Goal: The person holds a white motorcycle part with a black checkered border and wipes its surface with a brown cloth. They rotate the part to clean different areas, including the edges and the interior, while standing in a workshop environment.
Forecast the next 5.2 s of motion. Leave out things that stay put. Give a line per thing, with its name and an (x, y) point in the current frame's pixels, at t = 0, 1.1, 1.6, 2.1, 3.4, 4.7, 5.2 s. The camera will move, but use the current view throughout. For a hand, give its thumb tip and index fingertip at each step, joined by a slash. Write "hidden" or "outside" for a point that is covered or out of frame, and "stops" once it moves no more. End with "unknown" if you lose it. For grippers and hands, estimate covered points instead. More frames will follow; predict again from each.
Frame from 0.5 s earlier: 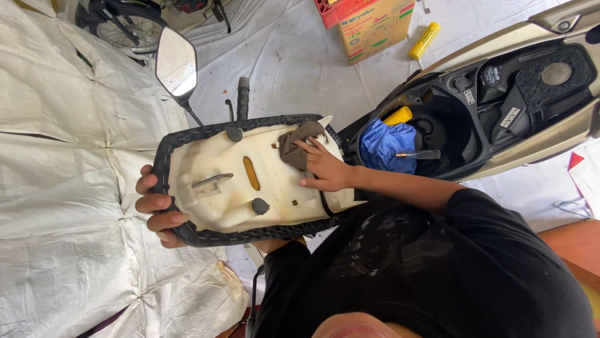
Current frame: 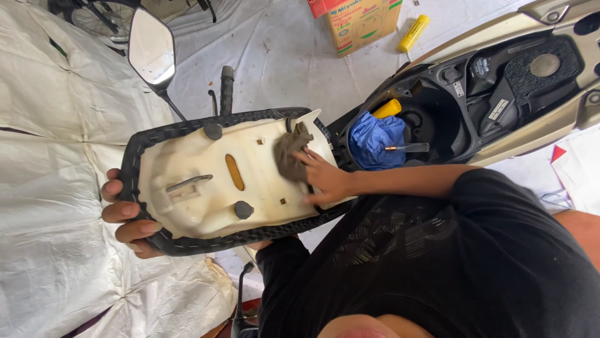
white motorcycle seat base with black checkered border: (234, 181) (224, 176) (230, 177) (243, 173) (226, 211) (213, 209) (215, 209)
brown cloth: (292, 154) (290, 157) (293, 167) (301, 157) (295, 162) (290, 162) (299, 156)
left hand: (131, 250)/(156, 223) (141, 250)/(163, 223) (145, 249)/(165, 223) (149, 238)/(170, 211) (130, 249)/(166, 209) (132, 242)/(162, 211) (136, 250)/(169, 209)
right hand: (304, 201)/(289, 173) (300, 205)/(297, 184) (306, 211)/(288, 184) (305, 197)/(290, 178) (300, 192)/(288, 171) (295, 198)/(285, 181) (301, 185)/(301, 184)

